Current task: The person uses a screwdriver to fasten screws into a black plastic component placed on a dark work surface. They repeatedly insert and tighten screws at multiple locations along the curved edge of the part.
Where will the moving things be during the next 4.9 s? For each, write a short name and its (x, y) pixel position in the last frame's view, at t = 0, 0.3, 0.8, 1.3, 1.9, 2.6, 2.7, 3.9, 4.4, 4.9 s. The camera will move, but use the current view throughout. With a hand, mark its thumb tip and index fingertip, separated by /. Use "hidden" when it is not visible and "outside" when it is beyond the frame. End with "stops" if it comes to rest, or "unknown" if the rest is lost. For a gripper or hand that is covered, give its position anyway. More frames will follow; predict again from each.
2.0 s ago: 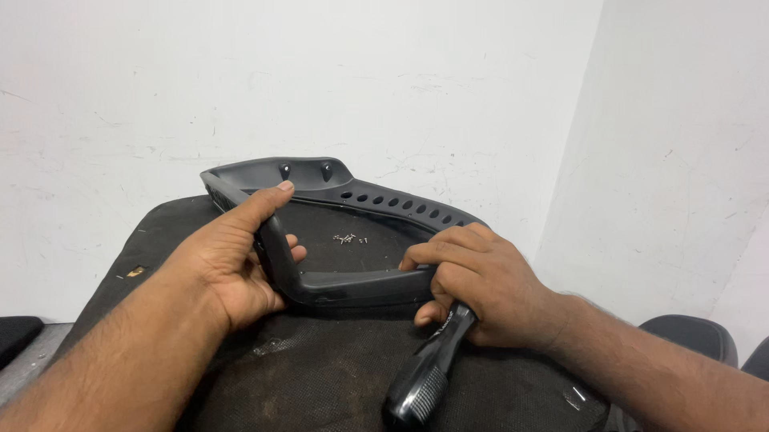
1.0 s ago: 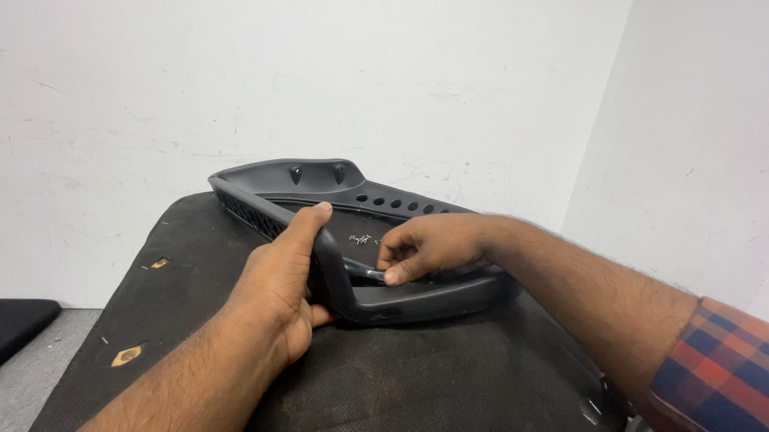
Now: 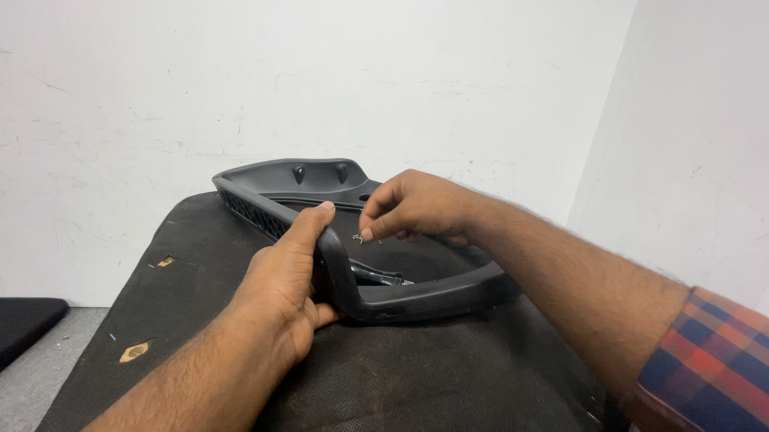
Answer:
black plastic armrest frame: (364, 242) (366, 243) (367, 244) (367, 243) (370, 241) (370, 242) (370, 242) (376, 241) stops
black-handled screwdriver: (387, 278) (387, 278) (387, 278) (387, 278) (387, 278) (387, 278) (387, 278) (360, 150) (378, 129) (373, 137)
left hand: (323, 203)/(338, 250) (320, 201)/(329, 260) (319, 202)/(328, 260) (318, 201)/(325, 260) (321, 200)/(329, 252) (322, 200)/(324, 249) (324, 202)/(322, 250) (333, 192)/(341, 229) (328, 199)/(335, 241) (330, 200)/(334, 235)
right hand: (364, 237)/(367, 236) (361, 284)/(368, 283) (359, 288)/(362, 279) (364, 285)/(350, 282) (381, 283)/(362, 291) (393, 262)/(384, 250) (389, 262)/(381, 259) (357, 149)/(352, 115) (384, 129)/(386, 85) (371, 143)/(388, 97)

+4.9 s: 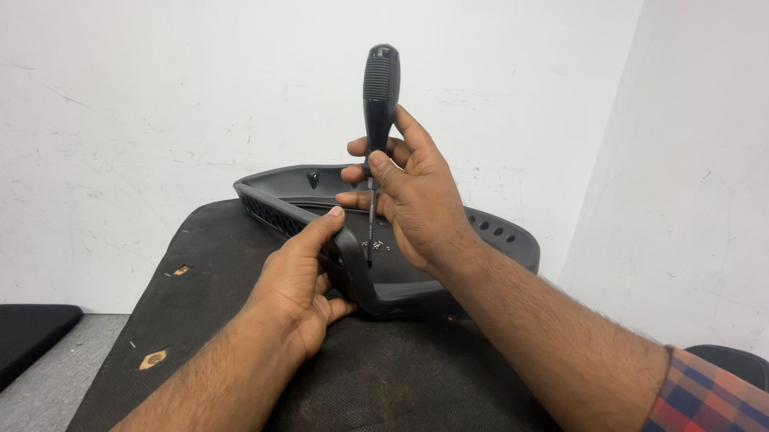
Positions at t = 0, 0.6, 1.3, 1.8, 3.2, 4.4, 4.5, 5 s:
black-handled screwdriver: (376, 146) (368, 163) (361, 163) (357, 164) (359, 173) (359, 176) (363, 177) (367, 177)
left hand: (334, 208)/(338, 242) (334, 207)/(340, 241) (337, 208)/(337, 244) (335, 212)/(343, 238) (342, 216)/(347, 245) (342, 218)/(345, 248) stops
right hand: (374, 152)/(390, 106) (365, 168)/(381, 117) (357, 172)/(371, 116) (348, 176)/(369, 117) (351, 170)/(370, 68) (348, 178)/(361, 66) (350, 176)/(363, 60) (348, 181)/(367, 56)

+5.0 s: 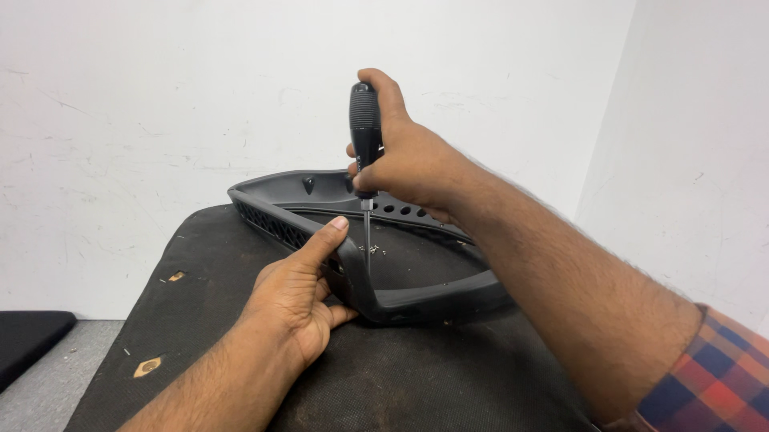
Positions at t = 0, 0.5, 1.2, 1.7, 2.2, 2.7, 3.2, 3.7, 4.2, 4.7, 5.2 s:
right hand: (348, 181)/(366, 58) (357, 182)/(378, 62) (355, 182)/(370, 71) (345, 182)/(370, 80) (347, 164)/(371, 75) (357, 180)/(362, 66) (355, 189)/(361, 62) (352, 188)/(371, 75) (368, 185)/(378, 75) (349, 185)/(379, 67) (333, 188)/(362, 66)

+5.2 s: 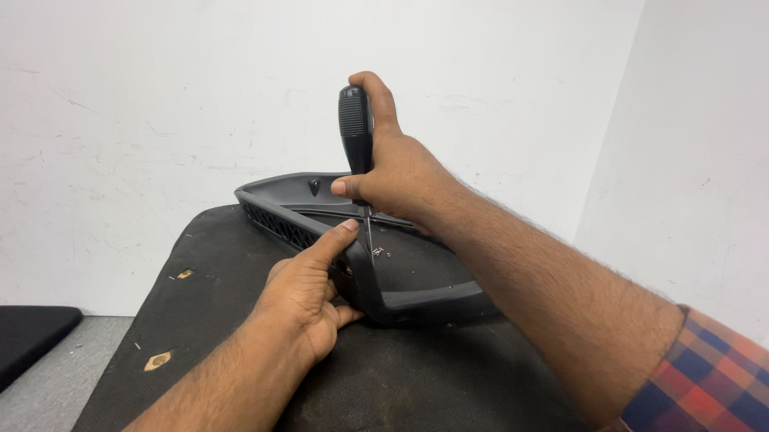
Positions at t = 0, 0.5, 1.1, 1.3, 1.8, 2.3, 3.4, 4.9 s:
black-handled screwdriver: (362, 180) (364, 180) (373, 182) (373, 181) (374, 185) (378, 184) (371, 185) (369, 182)
right hand: (336, 188)/(365, 67) (351, 162)/(381, 71) (361, 185)/(377, 70) (358, 196)/(376, 76) (367, 190)/(384, 77) (362, 186)/(385, 72) (355, 194)/(373, 77) (356, 187)/(377, 65)

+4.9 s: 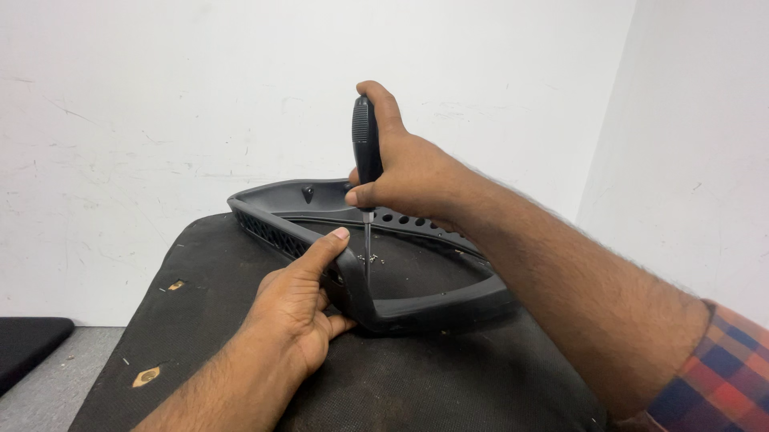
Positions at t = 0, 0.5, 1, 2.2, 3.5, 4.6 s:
black plastic armrest frame: (377, 258) (377, 259) (377, 258) (379, 257) (377, 259) (388, 274)
black-handled screwdriver: (367, 190) (368, 191) (376, 191) (363, 192) (364, 192) (400, 196)
left hand: (341, 231)/(342, 263) (342, 231)/(346, 260) (341, 235)/(345, 262) (341, 228)/(349, 260) (341, 229)/(342, 260) (271, 228)/(271, 248)
right hand: (354, 195)/(373, 75) (350, 207)/(374, 93) (352, 201)/(378, 83) (351, 194)/(357, 88) (356, 192)/(386, 86) (404, 222)/(401, 205)

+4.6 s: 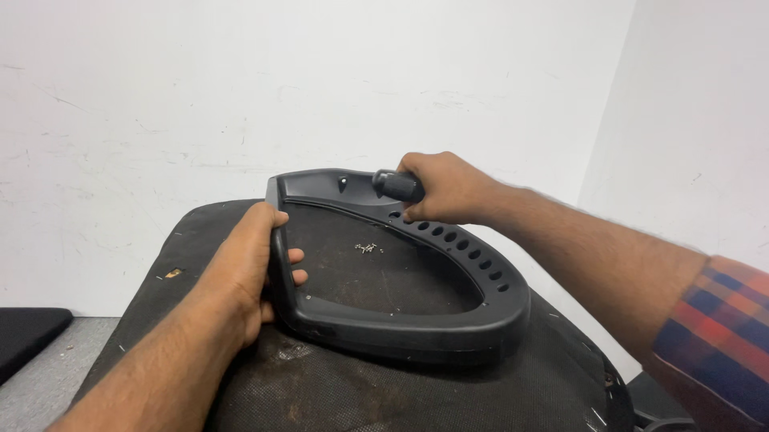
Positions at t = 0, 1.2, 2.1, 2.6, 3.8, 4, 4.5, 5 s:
black plastic armrest frame: (394, 266) (380, 253) (387, 253) (391, 252) (398, 256) stops
black-handled screwdriver: (406, 187) (405, 191) (503, 194) (491, 207) (394, 238) (391, 242) stops
small metal screw: hidden hidden (460, 201) (453, 216) (392, 288) (392, 288) (393, 291) hidden
left hand: (276, 219)/(276, 239) (229, 223)/(251, 255) (323, 262)/(342, 301) (353, 265)/(367, 302) (351, 278)/(369, 298) (357, 275)/(377, 293) (356, 281)/(378, 307) (357, 282)/(370, 305)
right hand: (410, 214)/(407, 196) (401, 224)/(402, 211) (469, 202)/(482, 193) (459, 219)/(468, 208) (390, 286)/(393, 262) (392, 288)/(393, 262) (397, 291)/(390, 259) (395, 286)/(387, 251)

